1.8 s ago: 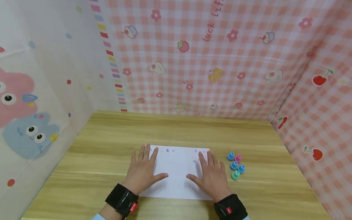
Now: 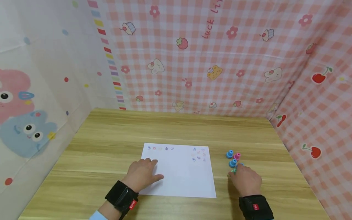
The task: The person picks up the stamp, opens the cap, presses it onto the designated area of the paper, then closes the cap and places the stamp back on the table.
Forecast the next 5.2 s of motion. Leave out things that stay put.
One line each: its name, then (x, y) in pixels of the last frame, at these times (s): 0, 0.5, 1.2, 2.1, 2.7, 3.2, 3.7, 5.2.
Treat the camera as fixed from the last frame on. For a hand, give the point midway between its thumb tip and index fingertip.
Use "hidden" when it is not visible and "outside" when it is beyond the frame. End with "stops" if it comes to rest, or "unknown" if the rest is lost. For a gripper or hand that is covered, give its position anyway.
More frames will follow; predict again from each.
mint green stamp: (235, 170) (232, 171) (222, 164) (196, 164) (188, 167) (187, 166) (188, 167) (199, 161)
mint green stamp cap: hidden hidden (219, 166) (192, 165) (183, 169) (182, 168) (183, 169) (179, 168)
left hand: (159, 168) (160, 168) (165, 166) (182, 165) (183, 168) (182, 169) (183, 169) (180, 169)
right hand: (230, 170) (229, 171) (218, 163) (192, 163) (184, 166) (184, 165) (184, 165) (196, 160)

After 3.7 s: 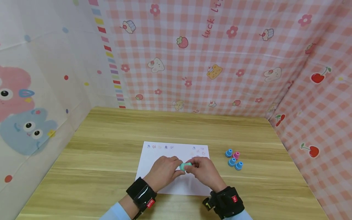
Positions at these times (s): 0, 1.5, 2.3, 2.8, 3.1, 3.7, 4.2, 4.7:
mint green stamp: (187, 165) (198, 159) (195, 163) (194, 163) (194, 163) (194, 164) (194, 164) (196, 161)
right hand: (183, 164) (195, 159) stops

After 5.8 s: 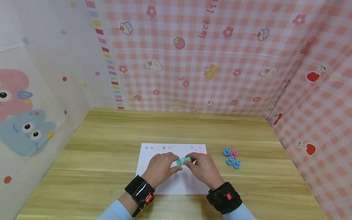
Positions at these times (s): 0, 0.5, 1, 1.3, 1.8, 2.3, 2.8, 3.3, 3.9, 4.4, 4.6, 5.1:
mint green stamp: (186, 160) (185, 160) (184, 158) (183, 158) (181, 156) (179, 154) (185, 142) (186, 137) stops
mint green stamp cap: (179, 163) (180, 162) (179, 160) (178, 159) (177, 158) (174, 157) (182, 145) (184, 140) stops
left hand: (179, 163) (181, 162) (181, 161) (180, 160) (180, 157) (176, 156) (173, 161) (175, 167) stops
right hand: (183, 158) (180, 159) (180, 157) (178, 156) (177, 154) (175, 153) (182, 142) (184, 136) stops

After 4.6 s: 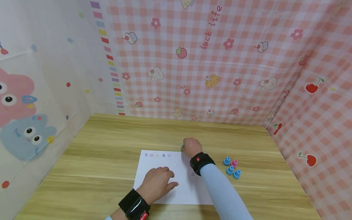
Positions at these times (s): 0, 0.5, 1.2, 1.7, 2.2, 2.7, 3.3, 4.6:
right hand: (182, 145) (183, 143) (192, 144) (201, 151) (215, 159) (233, 165) (233, 168) (233, 171)

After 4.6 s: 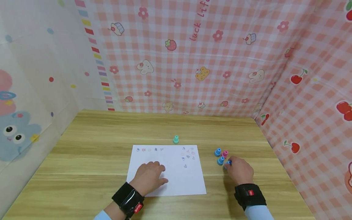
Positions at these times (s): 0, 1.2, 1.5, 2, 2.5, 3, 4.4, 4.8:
blue stamp: (229, 163) (201, 162) (192, 164) (183, 167) (180, 169) (179, 169) (195, 157) (194, 160)
blue stamp cap: hidden (197, 164) (188, 166) (179, 169) (175, 170) (174, 172) stops
left hand: (165, 174) (171, 169) (173, 168) (175, 167) (175, 170) stops
right hand: (224, 162) (195, 161) (187, 162) (179, 165) (175, 167) (175, 168) (191, 155) (190, 159)

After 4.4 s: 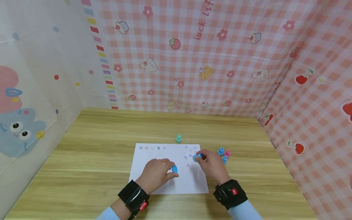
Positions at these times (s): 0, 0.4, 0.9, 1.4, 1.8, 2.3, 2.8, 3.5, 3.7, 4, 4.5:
blue stamp: (198, 156) (197, 159) (195, 161) (193, 161) (193, 161) (192, 161) (193, 162) (193, 162) (193, 162) (195, 158) (190, 157)
right hand: (194, 154) (193, 158) (191, 162) (190, 161) (190, 161) (190, 161) (190, 161) (190, 161) (190, 161) (191, 159) (186, 156)

